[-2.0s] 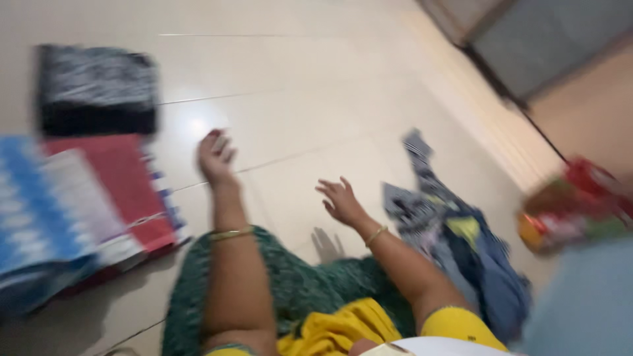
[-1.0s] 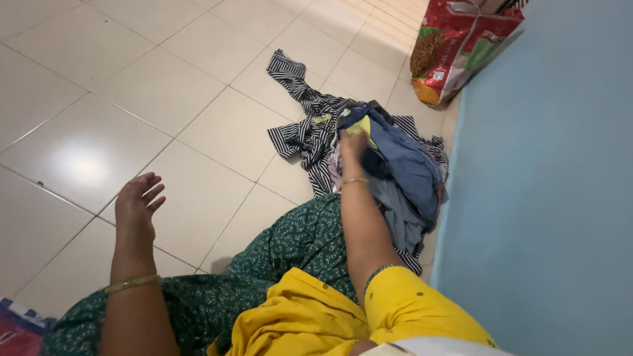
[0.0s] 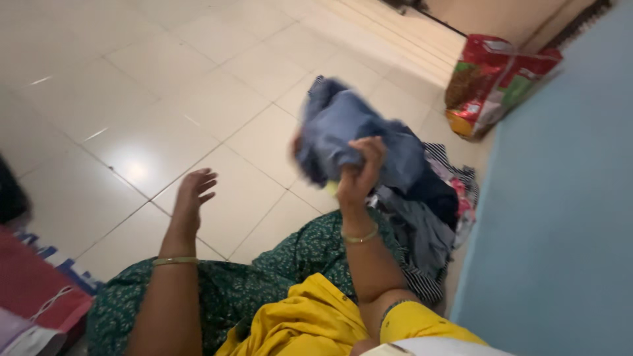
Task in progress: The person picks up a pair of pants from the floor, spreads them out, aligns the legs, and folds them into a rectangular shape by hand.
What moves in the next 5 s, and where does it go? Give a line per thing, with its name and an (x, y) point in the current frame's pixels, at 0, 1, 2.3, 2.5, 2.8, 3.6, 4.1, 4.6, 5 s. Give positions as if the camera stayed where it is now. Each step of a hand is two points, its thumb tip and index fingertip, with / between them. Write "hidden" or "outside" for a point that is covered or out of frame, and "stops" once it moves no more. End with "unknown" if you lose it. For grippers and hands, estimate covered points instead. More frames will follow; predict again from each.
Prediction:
blue denim jeans: (351, 140) (212, 168) (233, 177) (235, 176) (243, 172) (227, 171) (229, 172) (233, 171) (243, 165)
left hand: (202, 172)/(207, 170) (178, 169)/(186, 164) (229, 189)/(229, 176) (239, 197)/(239, 179) (219, 190)/(220, 183) (206, 173)/(202, 169) (217, 180)/(210, 175) (244, 192)/(248, 175) (234, 191)/(223, 173)
right hand: (349, 155)/(353, 143) (260, 194)/(254, 175) (255, 195)/(249, 172) (261, 192)/(249, 180) (273, 171)/(269, 160) (259, 182)/(252, 173) (259, 182)/(263, 147) (251, 205)/(250, 191) (272, 168)/(266, 155)

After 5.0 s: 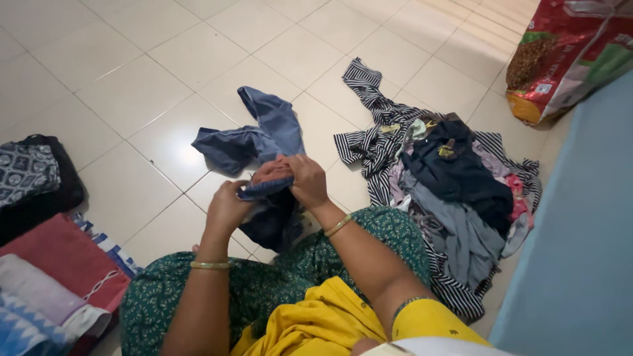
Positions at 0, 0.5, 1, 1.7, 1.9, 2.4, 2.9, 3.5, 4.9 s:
blue denim jeans: (265, 168) (261, 172) (260, 173) (262, 177) (258, 178) (256, 184) (261, 183) (261, 180) (265, 179)
left hand: (254, 197)/(243, 179) (254, 189)/(250, 179) (250, 199)/(247, 184) (266, 209)/(262, 189) (256, 208)/(253, 191) (237, 189)/(231, 181) (262, 206)/(255, 192) (250, 185)/(250, 176) (255, 196)/(248, 189)
right hand: (291, 174)/(284, 160) (276, 189)/(274, 171) (281, 180)/(276, 162) (295, 173)/(284, 152) (294, 180)/(280, 152) (272, 197)/(254, 173) (282, 182)/(278, 170) (272, 196)/(262, 176) (272, 187)/(270, 171)

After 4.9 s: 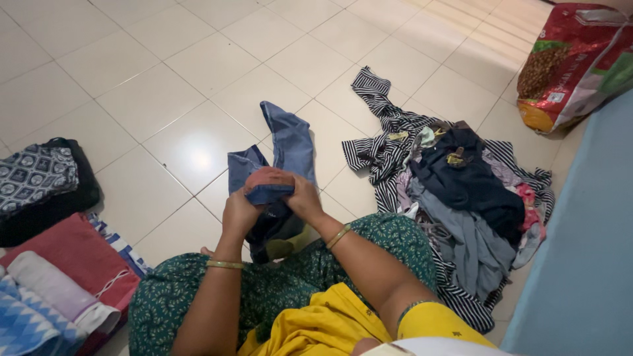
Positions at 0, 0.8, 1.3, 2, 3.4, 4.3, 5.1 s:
left hand: (265, 198)/(258, 192) (268, 202)/(261, 190) (262, 193)/(258, 184) (261, 193)/(253, 191) (256, 191)/(258, 187) (272, 198)/(266, 189) (291, 203)/(272, 184)
right hand: (282, 190)/(280, 174) (287, 188)/(282, 170) (274, 200)/(270, 174) (276, 191)/(275, 174) (278, 184)/(282, 159) (267, 198)/(261, 186) (298, 209)/(295, 198)

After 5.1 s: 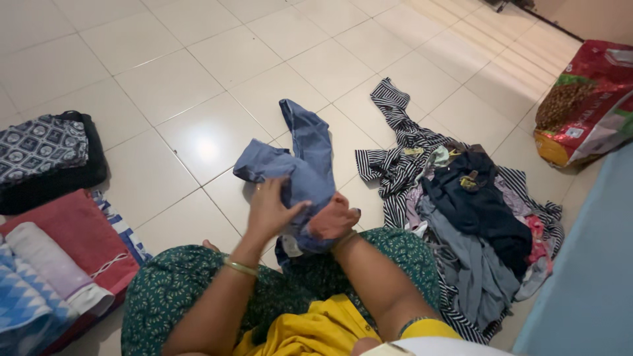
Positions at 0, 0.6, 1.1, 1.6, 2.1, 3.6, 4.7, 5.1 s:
blue denim jeans: (302, 186) (307, 194) (315, 198) (324, 200) (321, 203) (330, 202) (333, 202) (335, 199)
left hand: (309, 205)/(290, 183) (320, 227)/(316, 230) (318, 208)/(300, 195) (329, 234)/(321, 222) (318, 213)/(308, 211) (323, 218)/(326, 222) (324, 216)/(322, 224) (324, 212)/(324, 216)
right hand: (310, 211)/(308, 199) (320, 236)/(316, 224) (327, 234)/(324, 223) (337, 235)/(334, 223) (334, 235)/(332, 222) (343, 235)/(340, 222) stops

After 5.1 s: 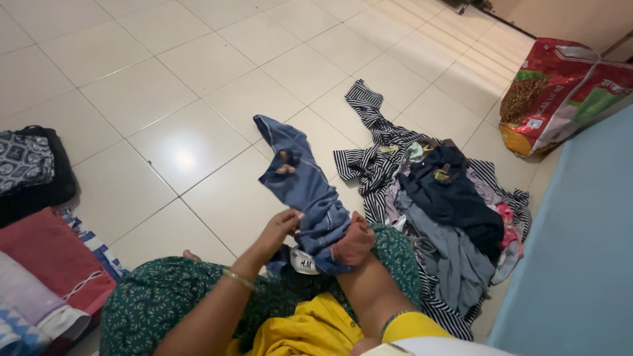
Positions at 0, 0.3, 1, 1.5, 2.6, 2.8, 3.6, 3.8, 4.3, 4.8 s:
blue denim jeans: (313, 203) (311, 209) (295, 218) (288, 228) (257, 227) (234, 228) (226, 227) (210, 227) (209, 229) (212, 232)
left hand: (302, 215)/(302, 219) (354, 287)/(352, 253) (271, 200)/(269, 207) (265, 204)/(263, 210) (210, 181)/(205, 192) (175, 174)/(171, 185) (190, 197)/(178, 194) (277, 241)/(261, 215) (280, 233)/(271, 222) (274, 234)/(263, 207)
right hand: (326, 236)/(322, 222) (317, 228)/(313, 214) (269, 229)/(262, 214) (263, 246)/(257, 229) (256, 281)/(245, 262) (274, 272)/(269, 264) (329, 193)/(324, 193) (306, 202)/(296, 201) (302, 202)/(299, 197) (280, 237)/(281, 224)

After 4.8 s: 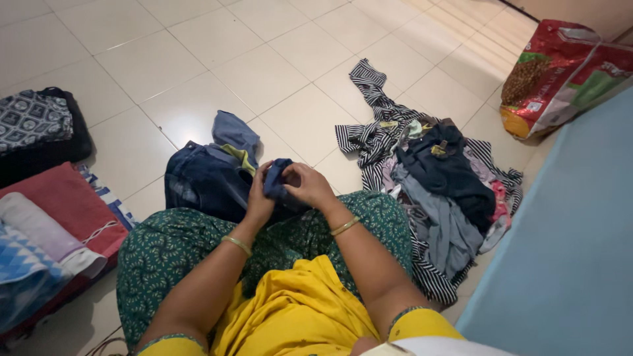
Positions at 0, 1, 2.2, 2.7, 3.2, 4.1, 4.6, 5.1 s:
blue denim jeans: (224, 180) (228, 179) (225, 180) (223, 179) (219, 180) (224, 176) (222, 176) (241, 185)
left hand: (279, 187)/(270, 161) (274, 192)/(274, 160) (272, 190)/(274, 169) (283, 193)/(277, 172) (289, 192)/(287, 183) (258, 178)/(254, 172) (239, 163)/(248, 162) (202, 158)/(170, 143)
right hand: (286, 188)/(287, 177) (303, 170)/(298, 158) (303, 161)/(310, 161) (282, 179)/(292, 167) (285, 172)/(293, 178) (274, 184)/(288, 156) (264, 201)/(271, 177) (305, 156)/(320, 147)

